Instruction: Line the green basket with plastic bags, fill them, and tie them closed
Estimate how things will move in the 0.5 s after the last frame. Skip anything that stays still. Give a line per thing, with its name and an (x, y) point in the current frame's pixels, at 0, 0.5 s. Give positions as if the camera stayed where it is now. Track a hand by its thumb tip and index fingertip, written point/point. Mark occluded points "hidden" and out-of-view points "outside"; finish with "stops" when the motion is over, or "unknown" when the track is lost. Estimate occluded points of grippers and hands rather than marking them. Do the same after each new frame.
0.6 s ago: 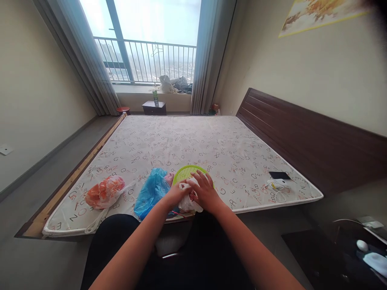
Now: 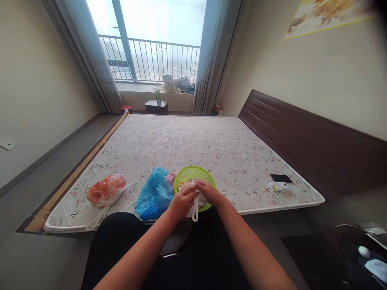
left hand: (195, 196)/(201, 195) (197, 203)/(200, 205)
right hand: (194, 184)/(188, 187) (200, 183)/(199, 186)

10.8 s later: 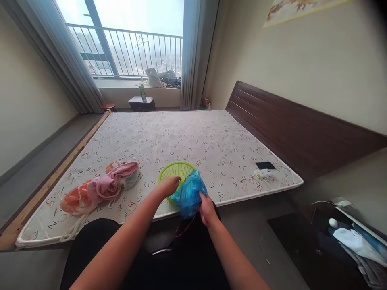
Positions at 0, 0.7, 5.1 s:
green plastic basket: (177, 180) (177, 180) (160, 197)
blue plastic bag: (190, 194) (180, 187) (161, 195)
right hand: (199, 190)/(196, 188) (203, 183)/(204, 182) (188, 203)/(188, 197)

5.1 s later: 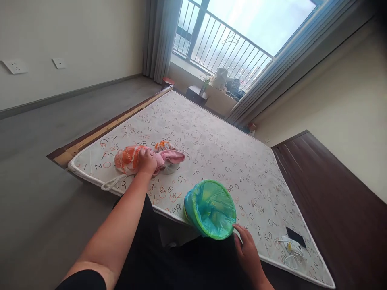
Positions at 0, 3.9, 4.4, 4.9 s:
blue plastic bag: (213, 209) (228, 211) stops
orange and white filled plastic bag: (129, 160) hidden (209, 211) (207, 205)
pink towel: (160, 160) (154, 176) stops
right hand: (234, 236)/(231, 227) (245, 255)/(240, 249) (239, 252)/(234, 248) (233, 250)/(227, 244)

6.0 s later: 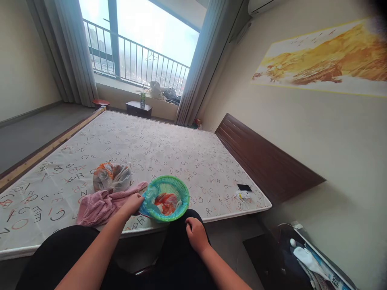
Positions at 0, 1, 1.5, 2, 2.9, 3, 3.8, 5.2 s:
green plastic basket: (166, 200) (166, 200) (166, 200) (166, 200) (166, 200) (166, 200) (166, 200) (155, 198)
blue plastic bag: (160, 196) (159, 195) (159, 195) (159, 195) (157, 194) (157, 195) hidden (150, 191)
left hand: (146, 199)/(144, 199) (143, 190)/(144, 193) (146, 188)/(145, 193) unknown
right hand: (189, 224)/(185, 224) (190, 224)/(185, 224) (190, 224)/(185, 225) (190, 224)/(185, 225) (190, 224)/(185, 224) (190, 224)/(186, 224) (190, 224)/(186, 224) (171, 203)/(172, 203)

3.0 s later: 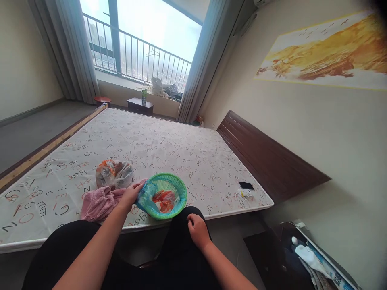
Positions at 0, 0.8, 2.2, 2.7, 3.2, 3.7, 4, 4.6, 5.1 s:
green plastic basket: (164, 197) (164, 197) (155, 195) (153, 194) (149, 194) (143, 196) (140, 198) (144, 196) (147, 196)
blue plastic bag: (158, 192) hidden (152, 188) (148, 188) (147, 188) (143, 189) (141, 190) (146, 189) (148, 189)
right hand: (191, 221)/(187, 221) (191, 221)/(187, 221) (172, 200)/(173, 200) (172, 198)/(168, 202) (176, 190)/(172, 193) (164, 198)/(167, 198) (162, 202)/(165, 201) (163, 202)/(162, 202) (159, 206)/(160, 205)

